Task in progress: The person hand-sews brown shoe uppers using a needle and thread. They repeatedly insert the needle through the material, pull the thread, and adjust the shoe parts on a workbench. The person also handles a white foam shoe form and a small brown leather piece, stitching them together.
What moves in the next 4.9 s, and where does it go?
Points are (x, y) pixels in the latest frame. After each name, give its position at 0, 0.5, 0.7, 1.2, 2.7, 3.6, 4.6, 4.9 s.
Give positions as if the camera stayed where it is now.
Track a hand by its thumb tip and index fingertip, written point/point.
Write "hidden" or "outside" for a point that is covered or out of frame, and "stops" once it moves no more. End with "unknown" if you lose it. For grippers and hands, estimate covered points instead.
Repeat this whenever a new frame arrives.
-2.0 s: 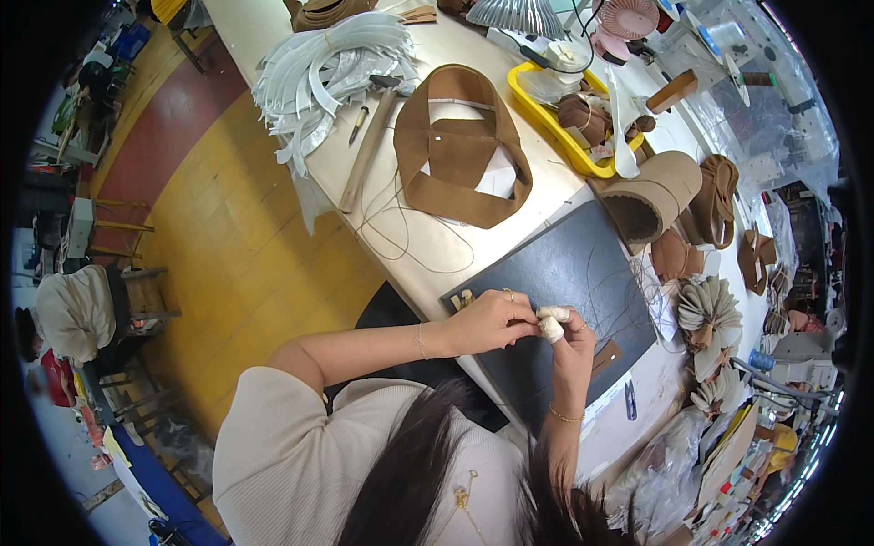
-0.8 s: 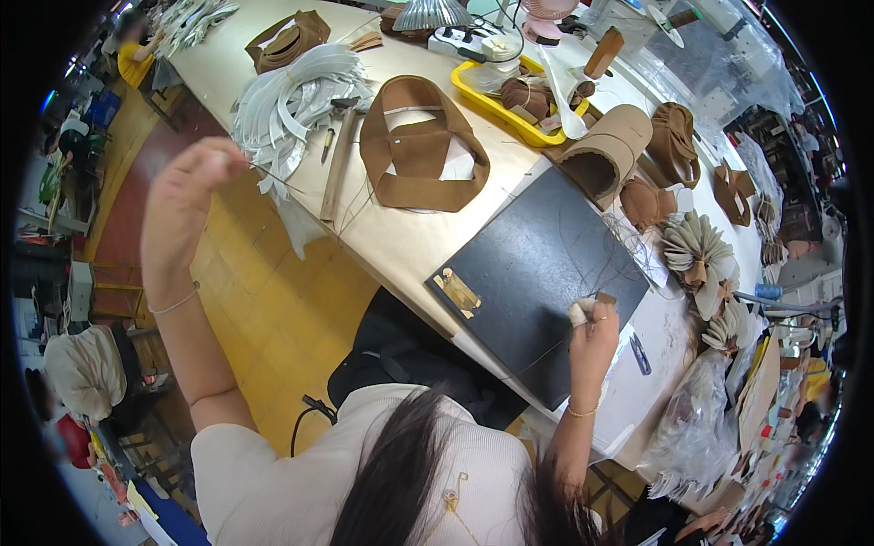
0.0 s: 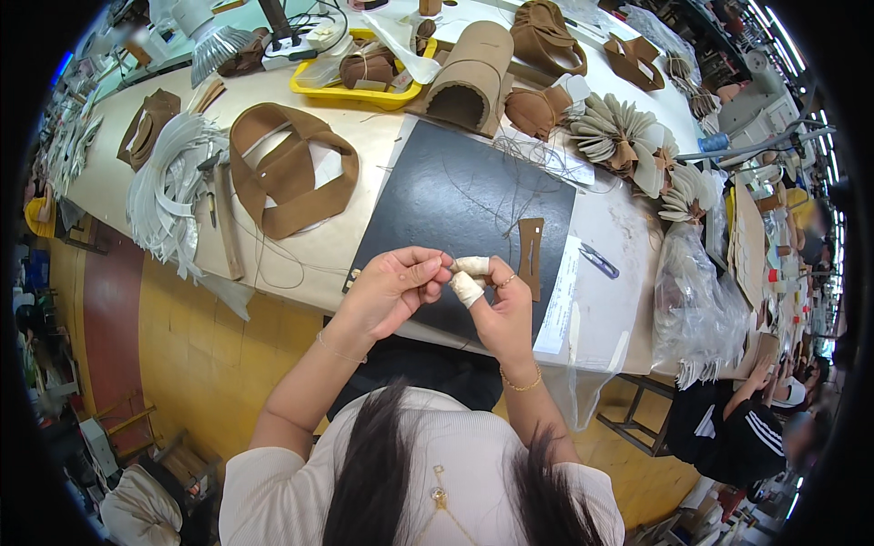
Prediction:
sewing needle: (453, 270) (451, 269) (449, 271) (448, 273) hidden hidden (438, 216) (440, 219)
long brown thread: (452, 266) (450, 264) (448, 266) (448, 269) (449, 246) (547, 322) (415, 204) (417, 206)
left hand: (433, 258)/(447, 254) (436, 264)/(447, 260) (437, 268)/(445, 262) (436, 276)/(447, 267) (384, 239)/(401, 245) (496, 374)/(503, 379) (373, 190)/(387, 195) unknown
right hand: (460, 280)/(460, 268) (456, 293)/(457, 276) (454, 295)/(455, 277) (452, 304)/(462, 287) (514, 247)/(526, 245) (677, 321)/(688, 281) (452, 269)/(456, 233) (452, 272)/(456, 236)

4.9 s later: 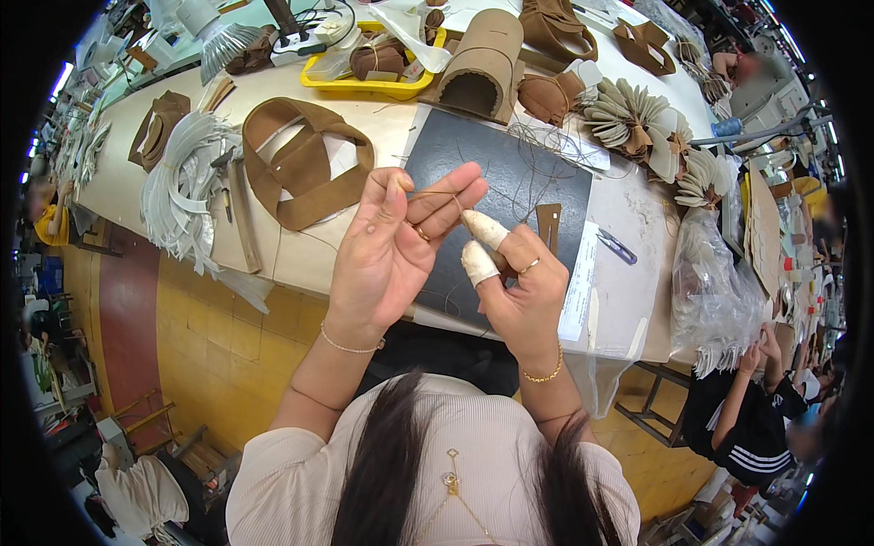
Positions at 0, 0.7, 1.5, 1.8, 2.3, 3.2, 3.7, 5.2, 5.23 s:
sewing needle: (457, 205) (465, 211) (460, 215) (462, 216) (465, 219) (468, 220) (469, 222) hidden hidden
long brown thread: (434, 192) (442, 198) (449, 204) (452, 205) (450, 203) (456, 210) (457, 211) (599, 276) (597, 276)
right hand: (471, 257)/(475, 221) (478, 258)/(481, 223) (476, 264)/(479, 230) (476, 263)/(480, 230) (478, 265)/(482, 233) (482, 267)/(486, 232) (481, 269)/(485, 235) (761, 283)/(762, 264) (765, 286)/(766, 266)

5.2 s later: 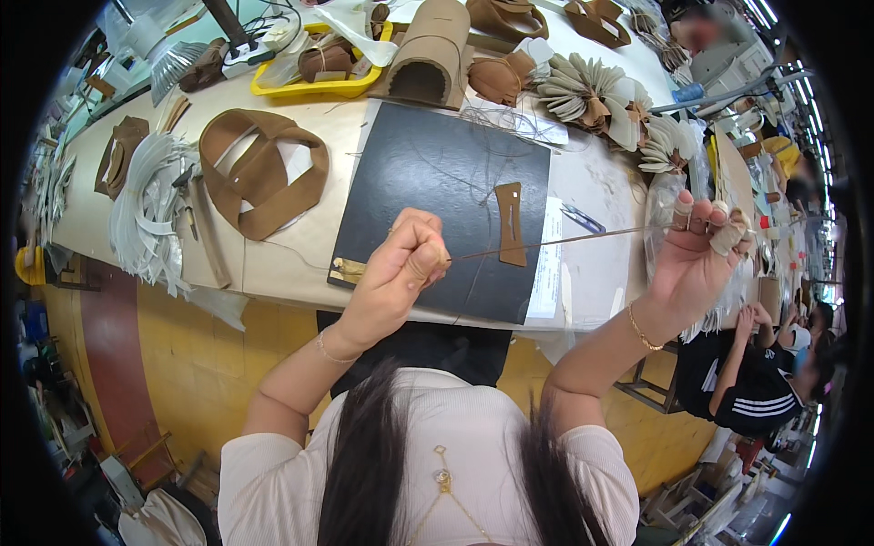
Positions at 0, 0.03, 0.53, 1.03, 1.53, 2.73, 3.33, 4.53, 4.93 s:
brown suede shoe upper: (262, 172) (262, 172) (262, 172) (262, 172) (262, 172) (254, 207) (405, 250) (412, 240) (412, 241)
small slotted brown leather piece: (511, 224) (511, 224) (511, 224) (511, 224) (511, 224) (566, 227) (443, 221) (384, 219) (383, 220)
long brown thread: (560, 242) (558, 243) (581, 244) (442, 268) (383, 306) (489, 196) (478, 159) (472, 156) (471, 157)
left hand: (435, 247)/(436, 257) (444, 252)/(442, 258) (363, 252)/(365, 254) (214, 239)/(217, 239) (117, 275)/(113, 269) (221, 214)/(223, 184) (398, 208)/(413, 210) (400, 221)/(395, 213) (396, 221)/(395, 215)
right hand: (736, 234)/(735, 215) (740, 237)/(739, 217) (775, 262)/(772, 242) (765, 314)/(766, 303) (759, 391)/(752, 390) (574, 251)/(586, 229) (445, 234)/(443, 221) (426, 248)/(419, 219) (426, 248)/(421, 222)

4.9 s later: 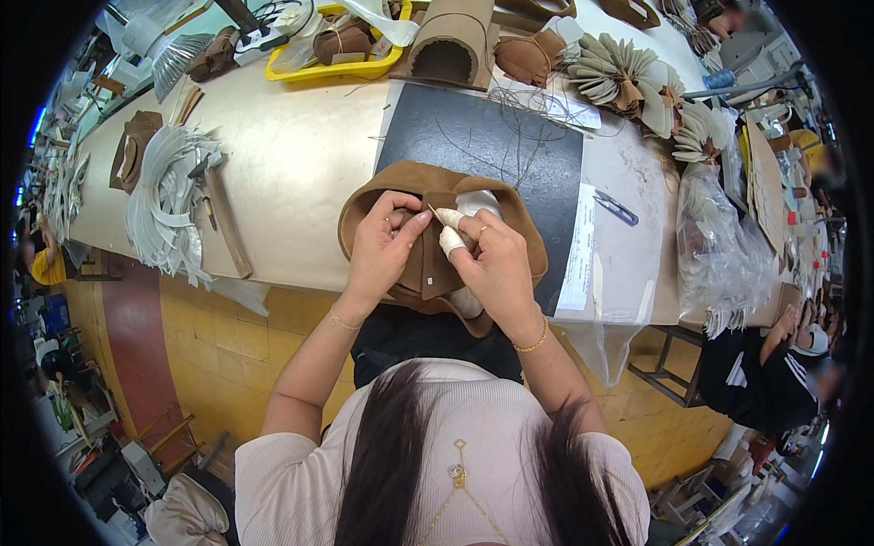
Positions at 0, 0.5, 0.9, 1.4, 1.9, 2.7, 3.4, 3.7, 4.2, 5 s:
brown suede shoe upper: (440, 235) (441, 238) (439, 238) (440, 239) (448, 254) (451, 267) (459, 265) (463, 258) (443, 257) (445, 262)
small slotted brown leather piece: (410, 216) (422, 223) (418, 229) (418, 244) (440, 208) (434, 218) (447, 239) (447, 246) (425, 241) (430, 235)
sewing needle: (433, 210) (449, 219) (438, 231) (436, 224) (463, 223) (466, 236) (455, 227) (451, 224) (443, 219) (449, 250)
left hand: (423, 215)/(422, 208) (426, 229)/(426, 212) (423, 234)/(422, 219) (432, 245)/(432, 233) (426, 211)/(436, 197) (445, 225)/(447, 219) (445, 247)/(451, 232) (437, 254)/(455, 238) (429, 246)/(416, 230) (444, 249)/(430, 221)
right hand: (455, 244)/(450, 216) (464, 257)/(464, 227) (461, 258)/(457, 234) (453, 254)/(454, 235) (467, 261)/(473, 243) (475, 267)/(479, 247) (474, 275)/(478, 253) (462, 261)/(469, 249) (461, 246)/(455, 229) (459, 245)/(464, 226)

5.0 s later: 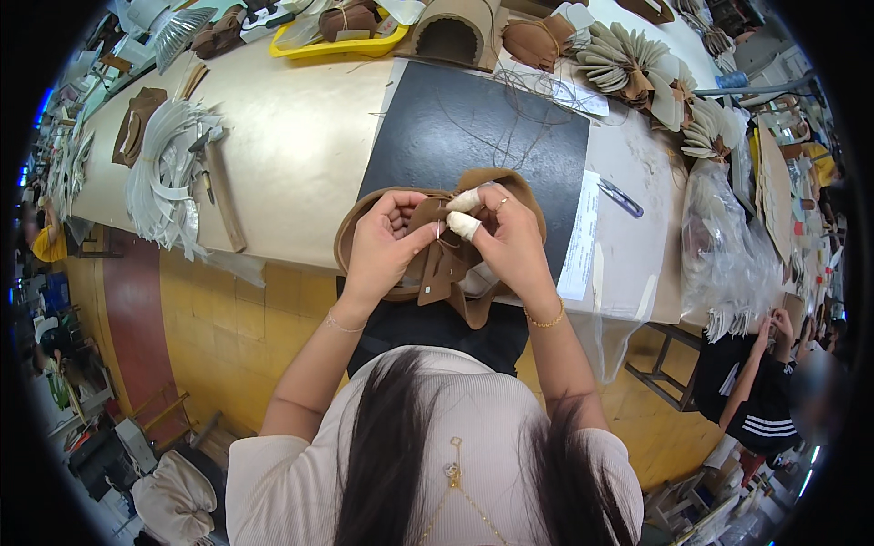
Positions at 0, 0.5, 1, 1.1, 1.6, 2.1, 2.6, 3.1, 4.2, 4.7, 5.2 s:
brown suede shoe upper: (440, 240) (436, 251) (422, 251) (423, 252) (428, 252) (398, 227) (280, 159) (140, 225) (111, 315) (103, 232) (298, 122)
small slotted brown leather piece: (427, 216) (446, 231) (452, 256) (455, 255) (462, 235) (392, 221) (254, 157) (109, 242) hidden (71, 255) (273, 101)
long brown thread: (508, 134) (520, 133) (499, 140) (494, 134) (487, 126) (535, 148) (539, 131) (464, 94) (422, 311) (417, 262) (514, 155)
left hand: (438, 227)/(426, 198) (445, 240)/(438, 213) (457, 260)/(460, 241) (461, 264)/(463, 248) (467, 243)/(471, 223) (398, 233)/(403, 211) (244, 162)/(237, 141) (80, 248)/(72, 241) (82, 323)/(77, 325) (46, 257)/(37, 244) (273, 107)/(259, 78)
right hand: (454, 223)/(460, 204) (481, 201)/(469, 177) (479, 248)/(481, 240) (482, 240)/(483, 235) (483, 211)/(484, 203) (717, 105)/(711, 90) (841, 262)/(843, 262) (837, 260)/(836, 262) (822, 256)/(818, 251) (674, 81)/(671, 56) (369, 155)/(361, 127)

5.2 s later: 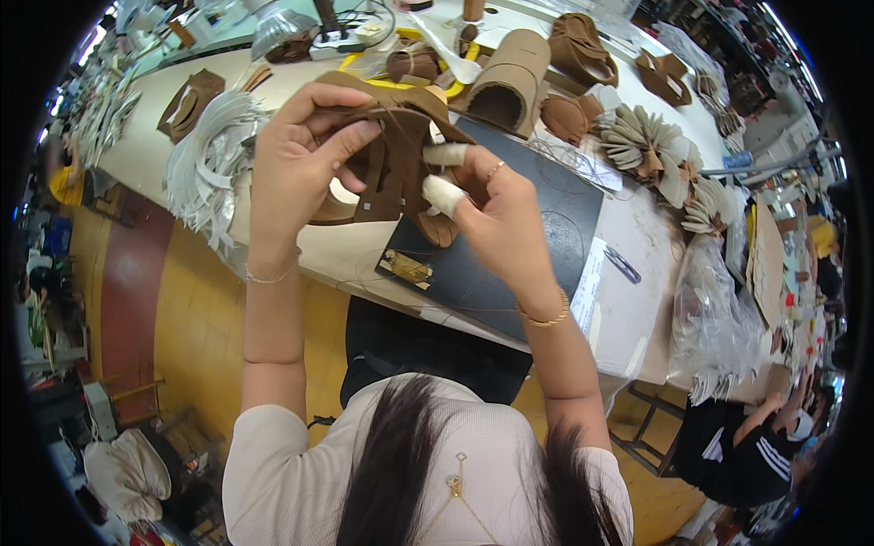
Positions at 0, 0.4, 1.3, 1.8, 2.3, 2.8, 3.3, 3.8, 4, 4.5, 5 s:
brown suede shoe upper: (385, 147) (467, 243) (467, 240) (442, 238) (438, 246) (436, 250) (442, 265) (444, 262) (445, 263) (449, 260) (451, 259)
small slotted brown leather piece: (371, 123) (463, 242) (475, 271) (448, 306) (459, 325) (457, 330) (450, 322) stops
long brown thread: (546, 212) (543, 215) (546, 212) (545, 222) (533, 221) (529, 222) (519, 233) stops
left hand: (372, 128)/(363, 100) (454, 230)/(463, 208) (471, 277)/(468, 256) (448, 311)/(458, 299) (453, 334)/(465, 317) (452, 337)/(461, 321) (455, 347)/(465, 329) (454, 348)/(467, 329) (454, 348)/(467, 329) (458, 343)/(469, 328) (459, 343)/(471, 327)
right hand: (434, 190)/(430, 166) (578, 188)/(574, 181) (592, 201)/(595, 173) (543, 324)/(531, 281) (522, 330)/(492, 301) (518, 325)/(492, 306) (511, 321)/(525, 335) (521, 318)/(511, 329) (521, 315)/(523, 330) (512, 311)/(527, 323) (516, 308)/(519, 321)

